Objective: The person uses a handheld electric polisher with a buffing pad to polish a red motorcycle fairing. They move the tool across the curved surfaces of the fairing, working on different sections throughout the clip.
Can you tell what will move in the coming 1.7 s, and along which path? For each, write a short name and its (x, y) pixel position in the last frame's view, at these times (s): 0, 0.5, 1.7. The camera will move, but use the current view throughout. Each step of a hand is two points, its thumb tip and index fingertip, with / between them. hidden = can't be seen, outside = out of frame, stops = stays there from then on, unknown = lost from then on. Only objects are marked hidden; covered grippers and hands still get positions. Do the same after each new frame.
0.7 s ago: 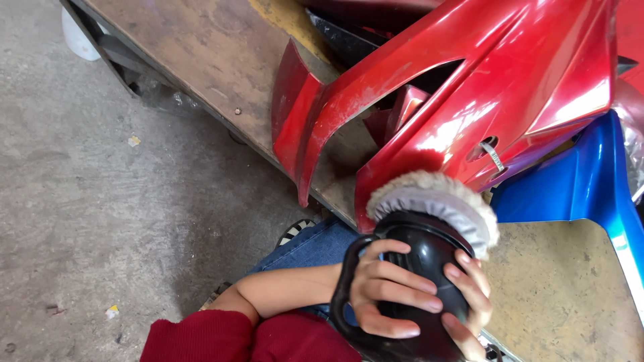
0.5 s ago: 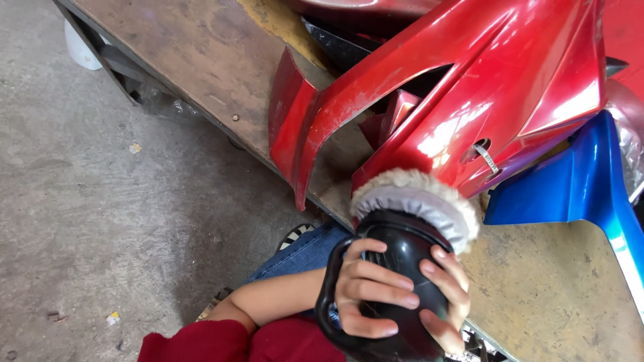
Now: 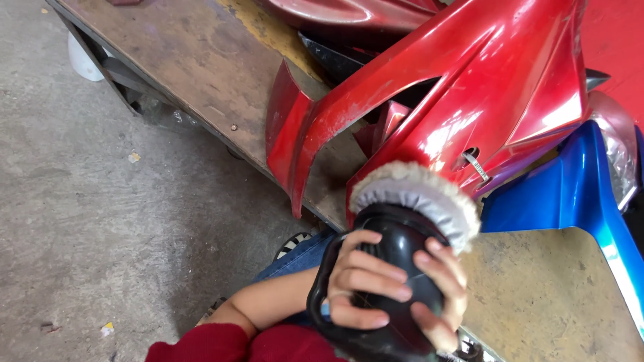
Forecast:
black electric polisher with white buffing pad: (394, 256) (381, 245) (405, 243)
left hand: (393, 312)/(385, 324) (371, 305)/(358, 310) (395, 301)/(383, 308)
right hand: (404, 318)/(426, 308) (387, 300)/(397, 295) (409, 284)/(421, 244)

